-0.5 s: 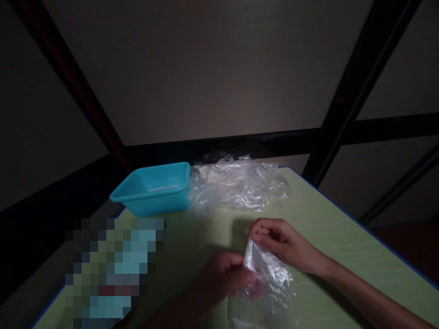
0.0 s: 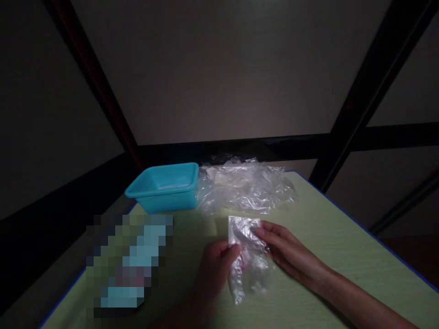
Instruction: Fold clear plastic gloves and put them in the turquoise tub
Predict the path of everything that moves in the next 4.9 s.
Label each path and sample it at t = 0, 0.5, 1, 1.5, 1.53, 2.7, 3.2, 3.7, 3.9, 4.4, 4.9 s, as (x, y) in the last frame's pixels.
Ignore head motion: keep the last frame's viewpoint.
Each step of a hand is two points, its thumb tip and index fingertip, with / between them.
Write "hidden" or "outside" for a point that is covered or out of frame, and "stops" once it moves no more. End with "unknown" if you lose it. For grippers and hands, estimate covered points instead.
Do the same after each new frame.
folded clear plastic glove: (248, 256) (246, 252) (249, 250) (248, 254) (249, 255) (255, 254) (260, 272) (258, 275) (250, 262) (247, 254) (251, 247)
left hand: (244, 245)/(243, 260) (242, 241)/(243, 253) (235, 242)/(237, 246) (233, 243)/(236, 242) (233, 243)/(236, 242) (238, 246)/(233, 246) (243, 256)/(238, 258) (242, 249)/(240, 263) (236, 241)/(234, 252) (232, 236)/(229, 244) (243, 252)/(241, 233)
right hand: (253, 229)/(248, 236) (246, 245)/(249, 243) (249, 238)/(255, 242) (252, 245)/(255, 247) (252, 246)/(255, 247) (264, 234)/(257, 245) (252, 247)/(255, 257) (246, 256)/(255, 271) (247, 252)/(255, 263) (250, 242)/(255, 242) (256, 230)/(256, 220)

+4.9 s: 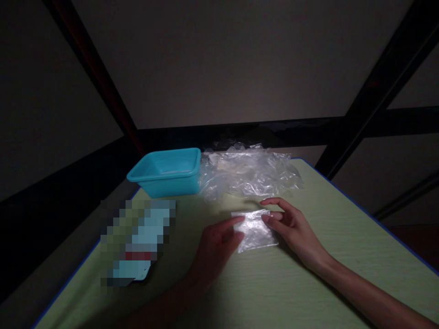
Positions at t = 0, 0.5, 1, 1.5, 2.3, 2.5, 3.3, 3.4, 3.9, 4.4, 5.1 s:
folded clear plastic glove: (254, 230) (251, 230) (254, 229) (250, 224) (254, 221) (252, 219) (252, 220) (250, 220) (217, 181) (179, 156) (184, 175)
left hand: (246, 234)/(244, 217) (246, 240)/(246, 218) (246, 240)/(242, 214) (242, 236)/(235, 207) (244, 243)/(237, 206) (244, 240)/(230, 201) (175, 179)/(164, 180) (175, 180)/(165, 183) (171, 185)/(166, 195) (173, 185)/(170, 186) (170, 186)/(171, 187)
right hand: (259, 215)/(260, 205) (258, 230)/(249, 218) (258, 229)/(250, 206) (259, 226)/(250, 200) (257, 222)/(250, 210) (259, 221)/(253, 208) (256, 218)/(251, 208) (255, 218)/(250, 209) (222, 177)/(226, 179) (179, 150)/(174, 136) (181, 175)/(177, 178)

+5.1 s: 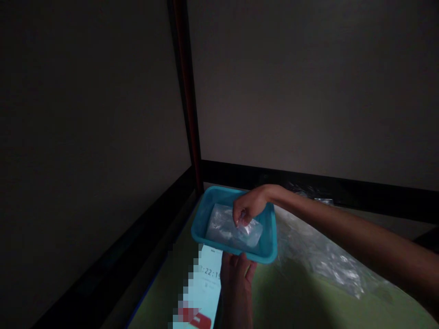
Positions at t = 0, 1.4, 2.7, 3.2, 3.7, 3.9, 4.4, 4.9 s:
folded clear plastic glove: (248, 230) (241, 231) (237, 229) (233, 225) (234, 224) (233, 224) (241, 227) (246, 225)
left hand: (241, 250)/(232, 238) (241, 247)/(233, 238) (243, 246)/(236, 238) (245, 245)/(238, 238) (244, 242)/(236, 237) (244, 243)/(236, 237) (244, 245)/(238, 239) (251, 246)/(244, 242)
right hand: (245, 228)/(242, 233) (239, 227)/(227, 223) (251, 244)/(238, 243) (253, 246)/(240, 250) (249, 248)/(235, 250) (252, 247)/(239, 249) (257, 224)/(247, 231) (287, 220)/(282, 221)

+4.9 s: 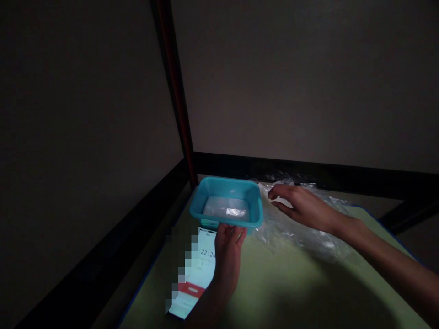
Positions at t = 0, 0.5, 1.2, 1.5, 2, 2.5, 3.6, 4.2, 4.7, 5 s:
turquoise plastic tub: (227, 204) (224, 204) (214, 199) stops
clear plastic glove: hidden hidden hidden (317, 223) (315, 220) (326, 193) (374, 313) (389, 234) (332, 300) (327, 326)
left hand: (241, 226)/(235, 224) (239, 225)/(230, 226) (235, 222)/(227, 220) (278, 244)/(275, 240) (318, 236)/(311, 223) (313, 204)/(320, 193) (300, 306)/(321, 302) (298, 277)/(299, 270) (283, 266)/(273, 244) (276, 274)/(278, 251)
right hand: (274, 202)/(270, 204) (323, 252)/(317, 256) (320, 270)/(313, 274) (316, 272)/(309, 278) (314, 274)/(307, 280) (314, 273)/(309, 275) (363, 271)/(367, 280) (375, 289)/(360, 286) outside (331, 313)/(308, 298)

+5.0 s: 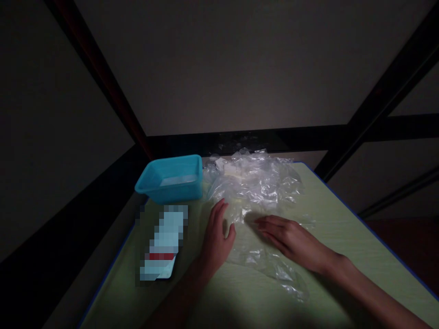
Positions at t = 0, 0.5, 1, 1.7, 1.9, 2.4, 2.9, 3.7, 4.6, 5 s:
clear plastic glove: (259, 244) (263, 254) (262, 261) (261, 265) (261, 268) (261, 273) (256, 273) (260, 276) (264, 273) (265, 272)
left hand: (230, 224)/(230, 207) (238, 232)/(250, 230) (248, 242)/(251, 224) (246, 267)/(251, 240) (246, 268)/(249, 238) (256, 265)/(251, 236) (224, 268)/(223, 240) (251, 279)/(247, 250) (299, 260)/(281, 232) (267, 259)/(250, 229)
right hand: (262, 235)/(251, 232) (255, 259)/(239, 248) (257, 247)/(244, 234) (270, 237)/(264, 213) (268, 239)/(260, 214) (252, 245)/(246, 221) (270, 241)/(264, 216) (267, 263)/(272, 235) (298, 264)/(291, 234) (295, 263)/(291, 235)

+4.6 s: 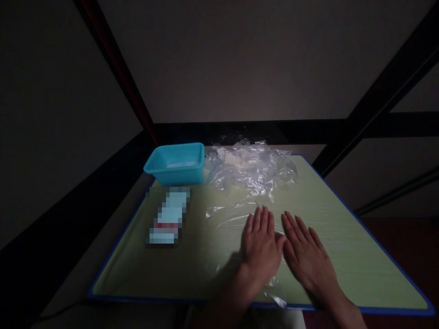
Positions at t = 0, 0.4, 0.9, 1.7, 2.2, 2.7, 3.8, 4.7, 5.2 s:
clear plastic glove: (254, 244) (255, 243) (251, 244) (252, 244) (253, 244) (250, 236) (247, 231) (250, 232) (251, 233)
left hand: (285, 235)/(273, 213) (258, 233)/(245, 209) (227, 228)/(220, 209) (250, 261)/(247, 233) (222, 256)/(232, 247) (220, 276)/(226, 256) (208, 243)/(212, 229) (208, 237)/(211, 224) (246, 286)/(237, 245)
right hand: (284, 238)/(281, 214) (281, 237)/(281, 216) (283, 236)/(283, 215) (249, 302)/(252, 252) (266, 308)/(256, 295) (264, 265)/(257, 269) (261, 232)/(264, 242) (238, 286)/(239, 245) (228, 297)/(232, 250)

